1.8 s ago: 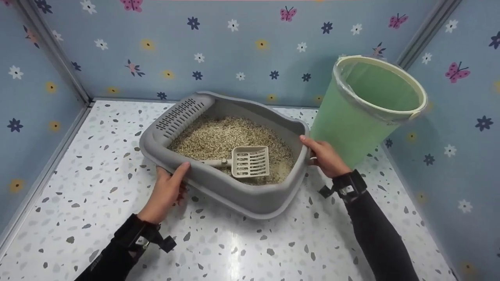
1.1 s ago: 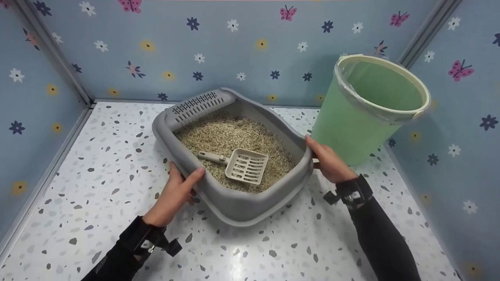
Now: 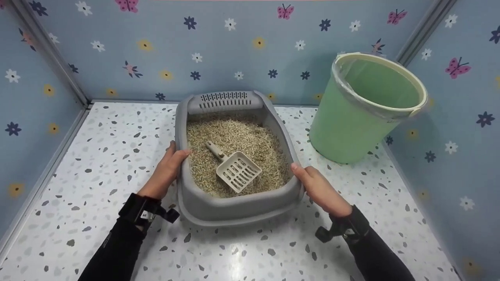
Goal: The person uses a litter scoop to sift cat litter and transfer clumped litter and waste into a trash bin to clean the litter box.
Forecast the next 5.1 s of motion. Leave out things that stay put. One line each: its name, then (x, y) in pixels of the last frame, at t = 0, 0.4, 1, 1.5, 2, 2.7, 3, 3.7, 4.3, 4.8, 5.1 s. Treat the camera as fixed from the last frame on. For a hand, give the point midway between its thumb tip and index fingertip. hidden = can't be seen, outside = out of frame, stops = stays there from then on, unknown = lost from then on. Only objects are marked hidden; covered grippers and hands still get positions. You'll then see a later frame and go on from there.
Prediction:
beige slotted litter scoop: (234, 168) (234, 168) (234, 168) (234, 168) (231, 169) (224, 148) (215, 121) (202, 123) (213, 118) (225, 116) (240, 116)
right hand: (290, 169) (289, 173) (273, 131) (218, 143) (219, 149) (237, 137) (236, 118) (215, 118) (233, 120) (244, 122) (257, 121)

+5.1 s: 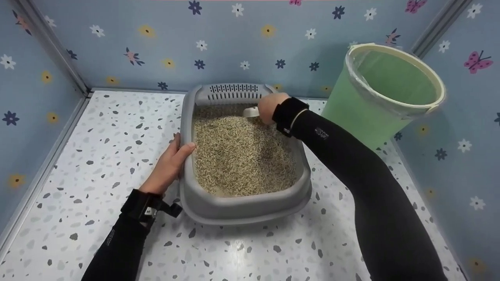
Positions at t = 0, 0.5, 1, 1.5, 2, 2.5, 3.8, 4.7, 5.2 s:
beige slotted litter scoop: (252, 112) (260, 115) (257, 115) (244, 112) (257, 117) (263, 124) (266, 119) (275, 152) (271, 160)
right hand: (265, 114) (274, 113) (272, 115) (257, 116) (269, 116) (280, 120) (280, 104) (289, 129) (273, 141)

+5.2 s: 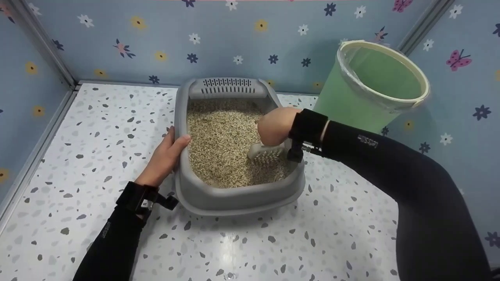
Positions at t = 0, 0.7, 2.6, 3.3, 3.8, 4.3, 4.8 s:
beige slotted litter scoop: (266, 152) (260, 154) hidden (239, 115) (238, 115) (238, 121) (238, 123)
right hand: (267, 134) (258, 144) unknown

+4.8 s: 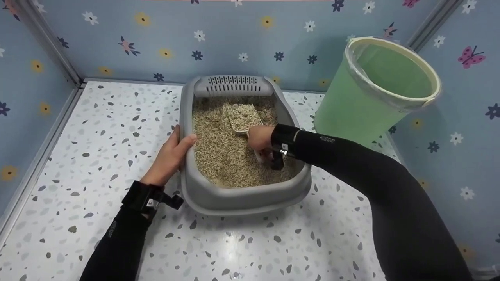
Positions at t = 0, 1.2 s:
beige slotted litter scoop: (244, 122) (250, 107)
right hand: (251, 145) (254, 136)

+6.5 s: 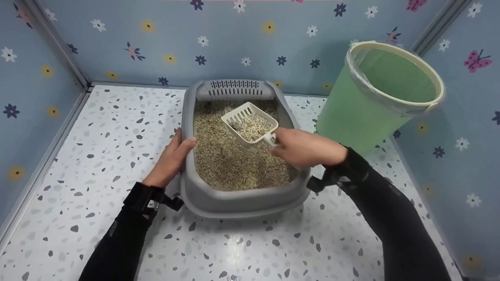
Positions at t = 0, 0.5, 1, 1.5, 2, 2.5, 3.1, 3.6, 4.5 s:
beige slotted litter scoop: hidden hidden (261, 107) (268, 103) (267, 115) (263, 110) (264, 115) (283, 99) (395, 62)
small clumps of litter waste: hidden hidden (259, 113) (266, 105) (265, 120) (262, 112) (260, 118) (280, 101) (389, 63)

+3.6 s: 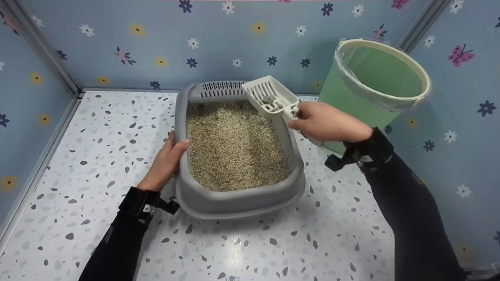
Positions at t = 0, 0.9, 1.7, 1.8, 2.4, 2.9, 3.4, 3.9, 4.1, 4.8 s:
beige slotted litter scoop: (273, 99) (380, 59) (373, 67) (372, 67) (293, 80) (225, 127) (205, 122) (206, 117) (208, 114) (220, 115)
small clumps of litter waste: (270, 101) (375, 61) hidden hidden hidden hidden hidden hidden hidden hidden
right hand: (287, 121) (376, 81) (391, 86) (391, 85) (317, 95) (244, 124) (218, 118) (221, 113) (221, 113) (237, 115)

